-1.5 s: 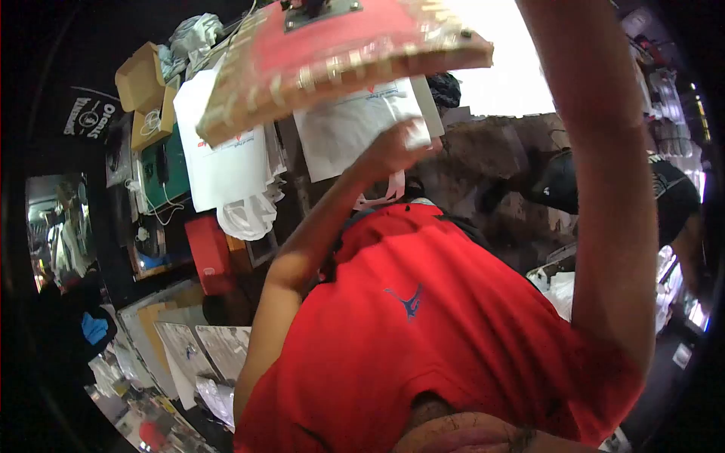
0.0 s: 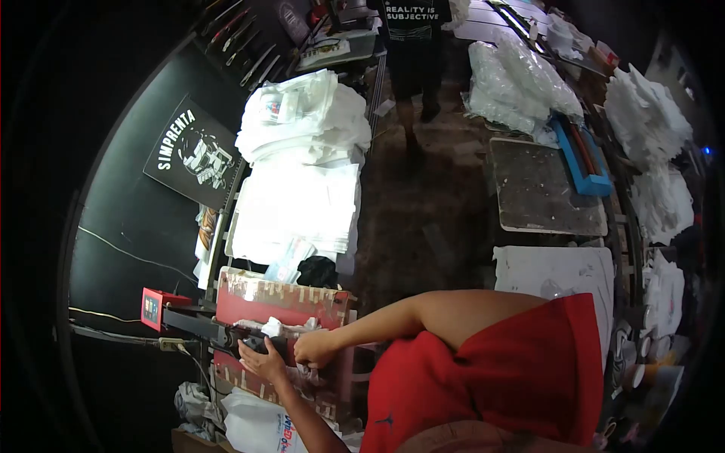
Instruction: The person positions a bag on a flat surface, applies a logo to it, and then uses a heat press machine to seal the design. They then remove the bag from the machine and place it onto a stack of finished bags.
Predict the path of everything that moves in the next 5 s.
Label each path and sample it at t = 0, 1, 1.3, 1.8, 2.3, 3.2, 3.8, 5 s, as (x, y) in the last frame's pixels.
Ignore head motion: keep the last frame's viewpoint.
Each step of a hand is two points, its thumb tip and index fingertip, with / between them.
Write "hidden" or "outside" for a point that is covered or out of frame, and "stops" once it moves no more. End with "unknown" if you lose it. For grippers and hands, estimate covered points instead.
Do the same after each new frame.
red heat press platen with handle: (278, 336) (280, 338) (282, 338) (281, 336) (282, 336) (258, 356) (267, 363) (254, 344)
left hand: (261, 336)/(240, 338) (252, 336)/(240, 339) (252, 336)/(239, 339) (252, 336)/(240, 339) (251, 336)/(240, 339) (241, 343)/(231, 359) (245, 343)/(251, 353) (379, 391)/(389, 391)

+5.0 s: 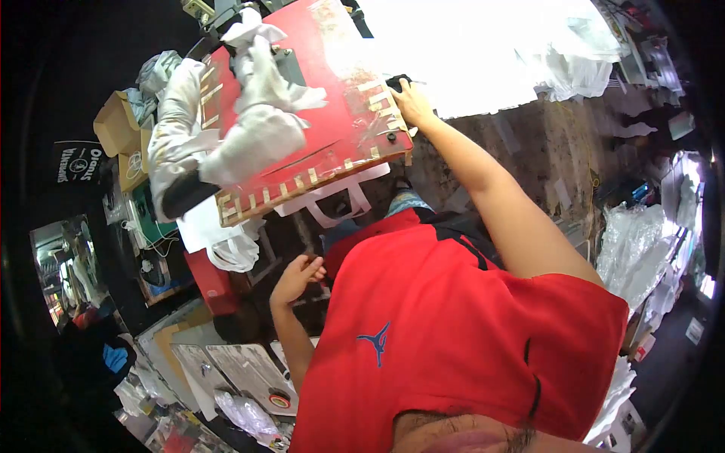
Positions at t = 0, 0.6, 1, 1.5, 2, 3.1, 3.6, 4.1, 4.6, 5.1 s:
white tote bag: (334, 190) (334, 190) (334, 190) (334, 190) (299, 151) (296, 150) (296, 150) (290, 143) (296, 139) (296, 132)
black cloth wad: (399, 85) (435, 186) (405, 204) (359, 213) (322, 131) (288, 123) (246, 128) (310, 96) (257, 131) (246, 151)
left hand: (317, 255)/(321, 259) (415, 224)/(426, 185) (409, 229)/(418, 185) (375, 232)/(360, 194) (330, 208)/(309, 181) (319, 206)/(304, 182) (317, 209)/(304, 185) (301, 195)/(287, 174) (269, 176)/(257, 166) (257, 168)/(255, 159)
right hand: (401, 101)/(385, 83) (442, 184)/(445, 163) (417, 194)/(416, 185) (368, 195)/(356, 182) (307, 143)/(311, 129) (269, 125)/(277, 120) (236, 142)/(237, 134) (284, 95)/(292, 88) (246, 136)/(249, 125) (244, 156)/(237, 136)

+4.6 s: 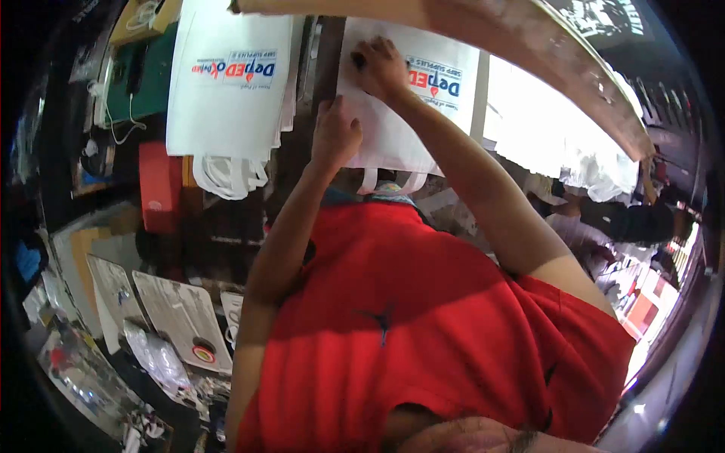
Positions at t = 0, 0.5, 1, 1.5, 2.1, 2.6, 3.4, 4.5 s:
white tote bag: (410, 100) (411, 93) (413, 92) (412, 93) (412, 93) (410, 93) (414, 91) (227, 71)
black cloth wad: (366, 59) (341, 74) (374, 70) (381, 76) (398, 65) (538, 174) (490, 119) (493, 127)
left hand: (355, 116)/(341, 96) (341, 98)/(339, 86) (349, 95)/(347, 90) (353, 98)/(350, 88) (349, 102)/(339, 88) (331, 165)/(329, 166) (392, 152)/(387, 149) (186, 158)/(178, 165)
right hand: (357, 58)/(367, 49) (338, 76)/(349, 51) (360, 97)/(364, 58) (359, 94)/(367, 65) (388, 73)/(389, 54) (544, 158)/(544, 156) (485, 128)/(482, 110) (275, 97)/(280, 90)

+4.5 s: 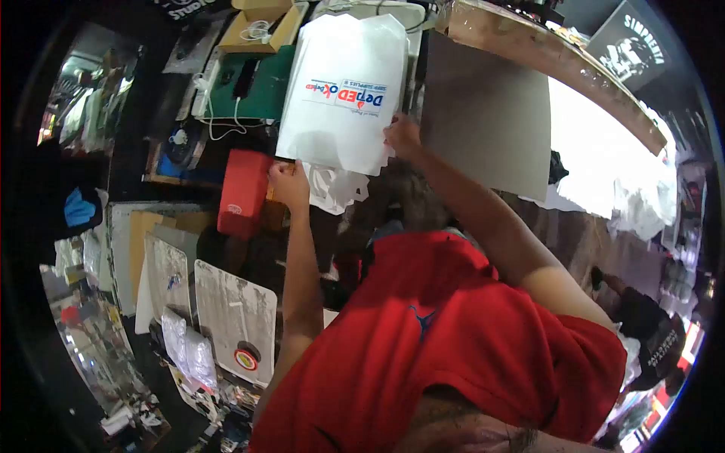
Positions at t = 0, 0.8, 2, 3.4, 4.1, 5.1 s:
white tote bag: (343, 96) (361, 91) stops
white tote bag: hidden hidden (581, 227) (497, 142) (498, 138) (512, 147)
left hand: (303, 156)/(290, 163) (321, 136)/(330, 148) (600, 210)/(599, 210) (446, 137)/(436, 120) (453, 134)/(446, 122) (519, 178)/(532, 132)
right hand: (385, 125)/(389, 121) (565, 169)/(563, 167) (545, 288)/(541, 284) (530, 200)/(523, 199) (529, 195)/(524, 199) (571, 147)/(576, 140)

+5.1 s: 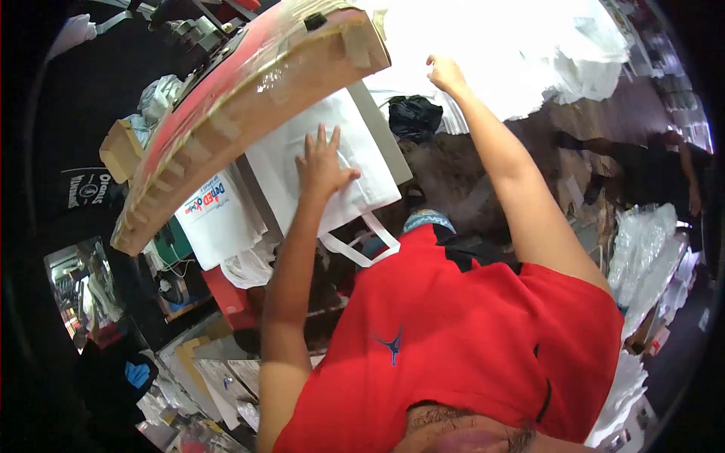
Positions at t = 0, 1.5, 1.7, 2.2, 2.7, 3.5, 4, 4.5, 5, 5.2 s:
white tote bag: (323, 164) (316, 146) stops
logo transfer sheet: hidden (309, 136) (298, 144) (299, 144) (293, 150) (300, 147) stops
left hand: (359, 181)/(339, 124) (350, 207)/(336, 176) (335, 207)/(320, 182) (334, 204)/(315, 181) (341, 203)/(323, 178) unknown
right hand: (426, 74)/(428, 60) (258, 162)/(271, 149) (304, 135)/(326, 113) (335, 129)/(346, 123) (330, 138)/(342, 125) (335, 152)/(344, 130) (333, 176)/(338, 144) (329, 177)/(334, 144) unknown

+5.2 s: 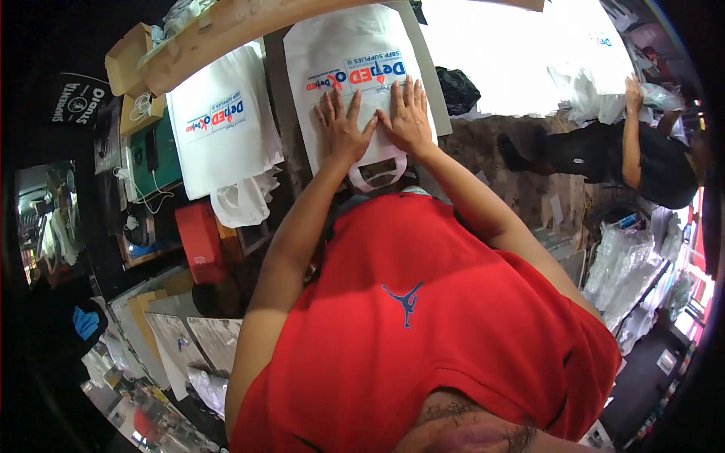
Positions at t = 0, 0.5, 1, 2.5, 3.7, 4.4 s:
red heat press platen with handle: (255, 18) (255, 18) (255, 18) (370, 45) (369, 55) (368, 60)
right hand: (379, 107)/(398, 78) (379, 107)/(397, 79) (378, 107)/(396, 78) outside (371, 110)/(369, 98) (368, 115)/(368, 103)

